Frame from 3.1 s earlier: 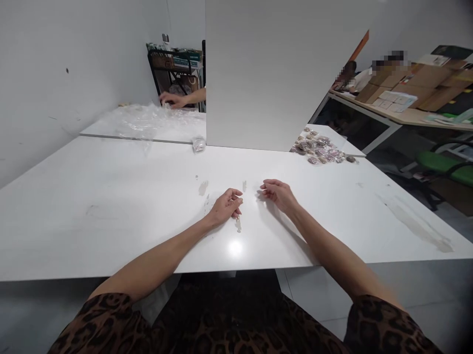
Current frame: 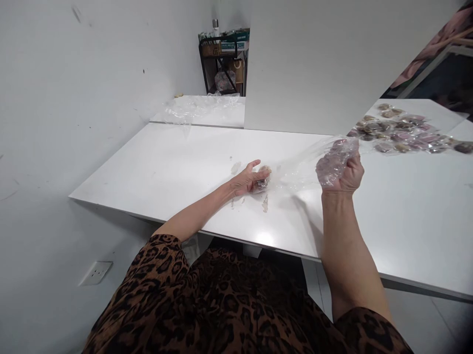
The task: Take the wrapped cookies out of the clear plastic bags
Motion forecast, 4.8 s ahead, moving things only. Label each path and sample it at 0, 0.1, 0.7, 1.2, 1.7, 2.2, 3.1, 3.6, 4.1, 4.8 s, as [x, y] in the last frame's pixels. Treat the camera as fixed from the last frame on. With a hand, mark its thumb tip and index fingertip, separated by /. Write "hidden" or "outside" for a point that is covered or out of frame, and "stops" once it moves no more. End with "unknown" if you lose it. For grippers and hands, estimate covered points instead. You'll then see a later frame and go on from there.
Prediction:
clear plastic bag: [299, 169] [300, 169] [293, 163] [258, 171] [261, 177] [256, 179] [259, 175] [271, 187] [267, 180] [276, 170]
wrapped yellow cookie: hidden hidden hidden hidden hidden hidden hidden [277, 179] [271, 171] [273, 161]
wrapped dark brown cookie: hidden hidden hidden hidden hidden hidden hidden [265, 188] [256, 172] [255, 169]
left hand: [272, 174]/[260, 161] [272, 181]/[262, 161] [256, 160]/[255, 157] [258, 158]/[257, 152] [262, 154]/[270, 165] [255, 164]/[254, 158] [258, 171]/[253, 149] [269, 179]/[273, 167] [254, 159]/[257, 159] [249, 159]/[252, 158]

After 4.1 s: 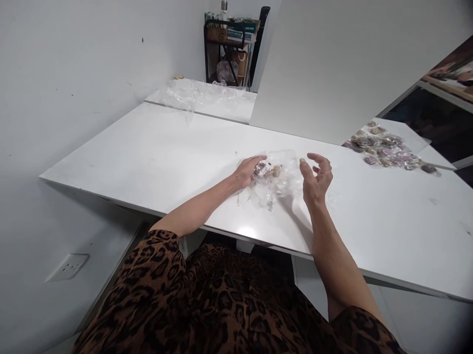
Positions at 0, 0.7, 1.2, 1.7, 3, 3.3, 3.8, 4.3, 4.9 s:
clear plastic bag: [277, 179] [286, 170] [313, 142] [329, 127] [257, 150] [220, 112] [193, 92] stops
clear plastic bag: hidden hidden hidden hidden hidden [244, 121] [244, 121] [254, 128] [287, 159]
wrapped yellow cookie: [276, 171] [280, 162] [266, 186] stops
wrapped dark brown cookie: [261, 170] [259, 167] [283, 185] stops
left hand: [264, 157]/[266, 158] [258, 157]/[261, 156] [265, 159]/[262, 158] [266, 162]/[263, 147] [265, 162]/[268, 166] [222, 106]/[217, 113] [249, 130]/[243, 115] [246, 114]/[249, 120] [269, 153]/[281, 156]
right hand: [301, 163]/[306, 157] [311, 161]/[308, 161] [340, 147]/[336, 142] [369, 121]/[360, 120] [279, 170]/[277, 158] [291, 165]/[290, 162] [287, 168]/[284, 168] [289, 165]/[284, 167] [319, 153]/[305, 158]

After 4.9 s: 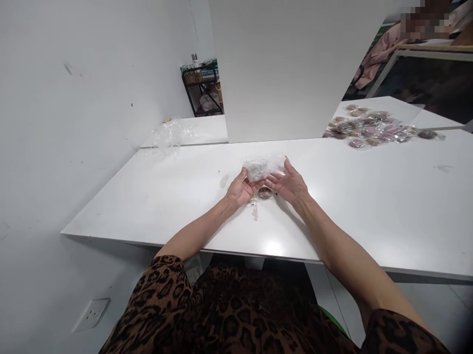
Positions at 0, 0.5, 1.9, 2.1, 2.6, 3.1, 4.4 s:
clear plastic bag: [264, 167] [266, 180] [257, 173] [258, 177] [239, 168] [245, 130] [274, 182]
left hand: [243, 166]/[254, 167] [266, 178]/[269, 180] [239, 142]/[254, 143] [239, 133]/[254, 134] [230, 97]/[246, 105] [212, 25]/[246, 50] [272, 182]/[264, 178]
right hand: [284, 156]/[278, 162] [271, 166]/[276, 168] unknown

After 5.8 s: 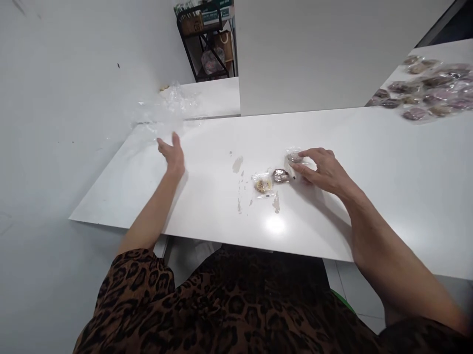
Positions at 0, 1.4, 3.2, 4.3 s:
clear plastic bag: [166, 116] [160, 140] stops
wrapped yellow cookie: [262, 184] [286, 169] hidden hidden
wrapped dark brown cookie: [280, 176] [292, 173] hidden hidden
wrapped greenish cookie: [294, 158] [294, 158] [303, 152] [393, 106]
wrapped purple cookie: [305, 176] [325, 175] [362, 131] hidden
left hand: [184, 134]/[175, 131] [299, 179]/[290, 168] [297, 159]/[298, 154] [285, 152]/[288, 149]
right hand: [291, 165]/[295, 160] [304, 175]/[318, 168] [358, 112]/[365, 117] [388, 96]/[399, 94]

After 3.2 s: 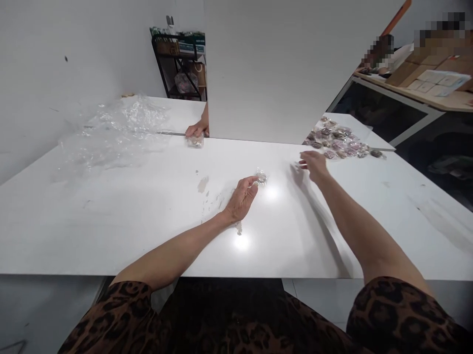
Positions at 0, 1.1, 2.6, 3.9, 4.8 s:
clear plastic bag: [195, 141] [195, 141] [213, 139] [232, 187] [198, 203]
wrapped greenish cookie: [261, 178] [319, 149] hidden hidden hidden
left hand: [257, 184]/[258, 179] [247, 176]/[250, 174] [203, 147]/[207, 145] [216, 171]/[221, 184] [179, 165]/[192, 163]
right hand: [298, 150]/[302, 153] [314, 142]/[320, 141] [235, 173]/[235, 177] [242, 173]/[243, 175] [232, 235]/[217, 236]

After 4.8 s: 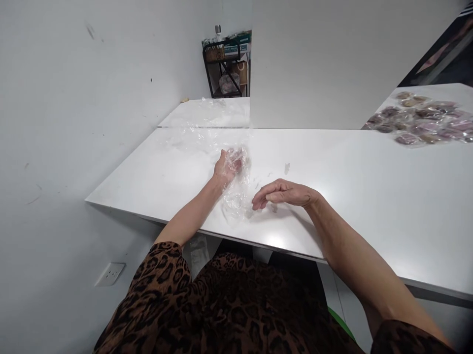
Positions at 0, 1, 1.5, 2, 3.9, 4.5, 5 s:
clear plastic bag: [236, 182] [273, 187] [280, 165] [269, 102] [194, 117] [195, 108] [195, 108]
wrapped golden cookie: hidden [280, 175] [283, 171] [287, 168] [287, 168] [287, 167] [290, 166]
left hand: [223, 148]/[234, 147] [242, 110]/[260, 106] [261, 67]/[285, 57] outside [201, 132]/[194, 134] [247, 135]/[241, 127] [302, 194]/[293, 189]
right hand: [267, 198]/[254, 203] [275, 158]/[280, 160] [290, 145]/[290, 155] [303, 141]/[305, 154] [286, 154]/[280, 156] [284, 163]/[289, 161] [282, 168]/[287, 161]

